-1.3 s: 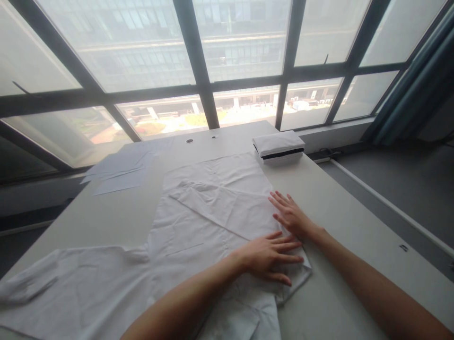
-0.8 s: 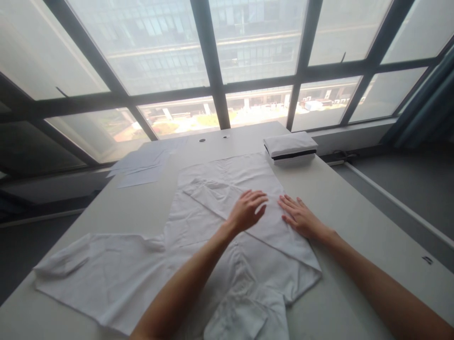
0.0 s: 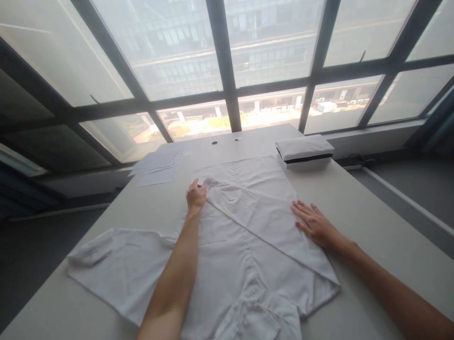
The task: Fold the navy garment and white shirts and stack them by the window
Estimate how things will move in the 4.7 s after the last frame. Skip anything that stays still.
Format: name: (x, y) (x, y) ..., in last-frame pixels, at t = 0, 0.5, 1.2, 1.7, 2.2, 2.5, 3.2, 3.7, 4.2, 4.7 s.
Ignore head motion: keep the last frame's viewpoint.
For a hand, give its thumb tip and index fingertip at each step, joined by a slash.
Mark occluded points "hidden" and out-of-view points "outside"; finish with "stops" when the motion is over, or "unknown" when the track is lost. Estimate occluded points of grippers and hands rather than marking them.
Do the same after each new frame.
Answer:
left hand: (203, 188)/(198, 180) (197, 187)/(198, 184) (224, 191)/(219, 184) (224, 190)/(219, 183) (222, 189)/(218, 182) (203, 190)/(201, 183) (200, 189)/(197, 187) (199, 189)/(197, 183) (222, 191)/(219, 184) (202, 190)/(200, 183)
right hand: (296, 222)/(289, 207) (297, 224)/(289, 209) (308, 212)/(299, 197) (314, 205)/(307, 196) (302, 216)/(293, 202) (299, 224)/(290, 209) (299, 221)/(290, 210) (298, 228)/(289, 211) (301, 219)/(291, 208) (300, 220)/(291, 208)

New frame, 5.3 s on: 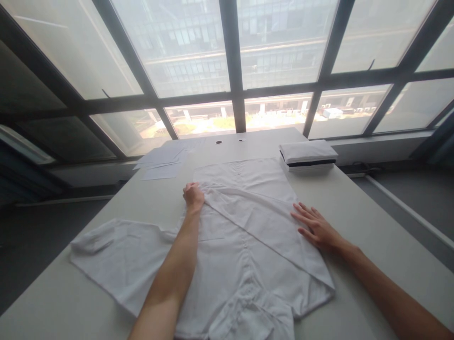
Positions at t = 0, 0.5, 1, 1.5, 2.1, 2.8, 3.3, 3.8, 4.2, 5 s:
left hand: (199, 190)/(200, 182) (222, 188)/(220, 183) (217, 186)/(216, 184) (220, 189)/(212, 182) (221, 188)/(212, 182) (221, 188)/(212, 182) (221, 188)/(212, 182) (225, 186)/(219, 179) (230, 190)/(224, 183) (273, 218)/(268, 200)
right hand: (298, 229)/(290, 214) (298, 229)/(290, 214) (298, 229)/(290, 213) (294, 227)/(288, 212) (300, 223)/(293, 206) (296, 225)/(290, 211) (299, 222)/(292, 209) (318, 209)/(311, 201) (296, 224)/(289, 209) (293, 227)/(287, 212)

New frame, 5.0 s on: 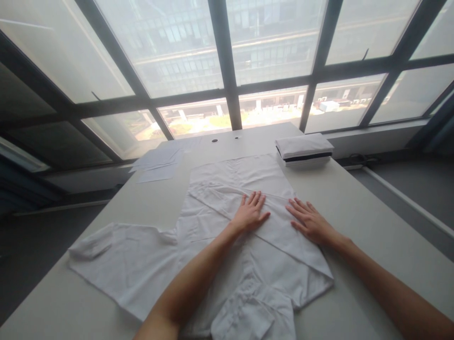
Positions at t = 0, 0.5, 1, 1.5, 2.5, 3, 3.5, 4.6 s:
left hand: (270, 213)/(266, 196) (269, 213)/(266, 196) (270, 213)/(266, 195) (266, 213)/(266, 196) (217, 187)/(210, 180) (197, 189)/(194, 185) (192, 189)/(191, 190) (216, 189)/(213, 183)
right hand: (291, 222)/(284, 208) (301, 199)/(283, 199) (311, 193)/(298, 186) (282, 215)/(282, 202) (291, 210)/(285, 200) (294, 210)/(291, 201) (294, 209)/(293, 200) (287, 218)/(283, 205)

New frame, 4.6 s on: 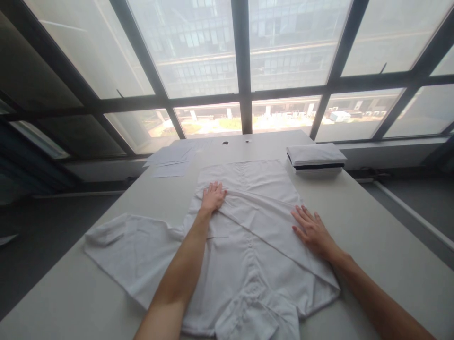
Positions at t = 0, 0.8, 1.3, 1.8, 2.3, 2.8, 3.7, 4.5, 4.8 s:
left hand: (225, 191)/(222, 184) (247, 208)/(248, 197) (232, 290)/(243, 281) outside/(236, 335) (223, 296)/(223, 278) (247, 297)/(257, 292) (246, 241)/(249, 222) (254, 208)/(254, 195) (253, 207)/(253, 195)
right hand: (295, 225)/(291, 212) (314, 211)/(309, 200) (302, 257)/(290, 249) (304, 326)/(288, 320) (285, 284)/(282, 272) (275, 288)/(256, 267) (278, 236)/(266, 233) (291, 185)/(277, 184) (272, 191)/(259, 193)

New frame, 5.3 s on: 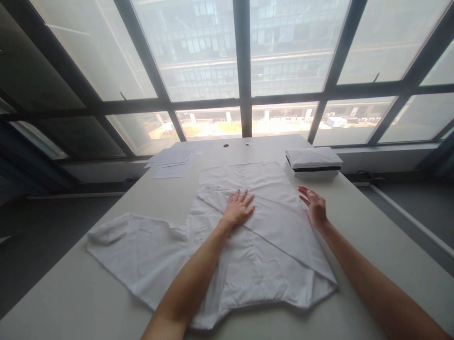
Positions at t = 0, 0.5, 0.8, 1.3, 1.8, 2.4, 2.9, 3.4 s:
left hand: (254, 207)/(254, 195) (241, 200)/(236, 191) (242, 201)/(236, 191) (242, 200)/(236, 191) (214, 205)/(214, 195) (109, 249)/(111, 241) (129, 248)/(129, 236) (124, 241)/(120, 227)
right hand: (308, 192)/(297, 187) (292, 209)/(287, 199) (290, 211)/(287, 201) unknown

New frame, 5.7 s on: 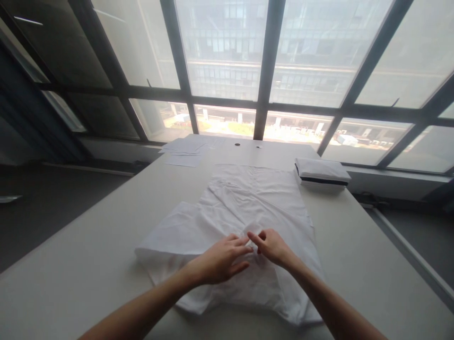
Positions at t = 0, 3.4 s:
left hand: (250, 265)/(259, 255) (198, 210)/(198, 210)

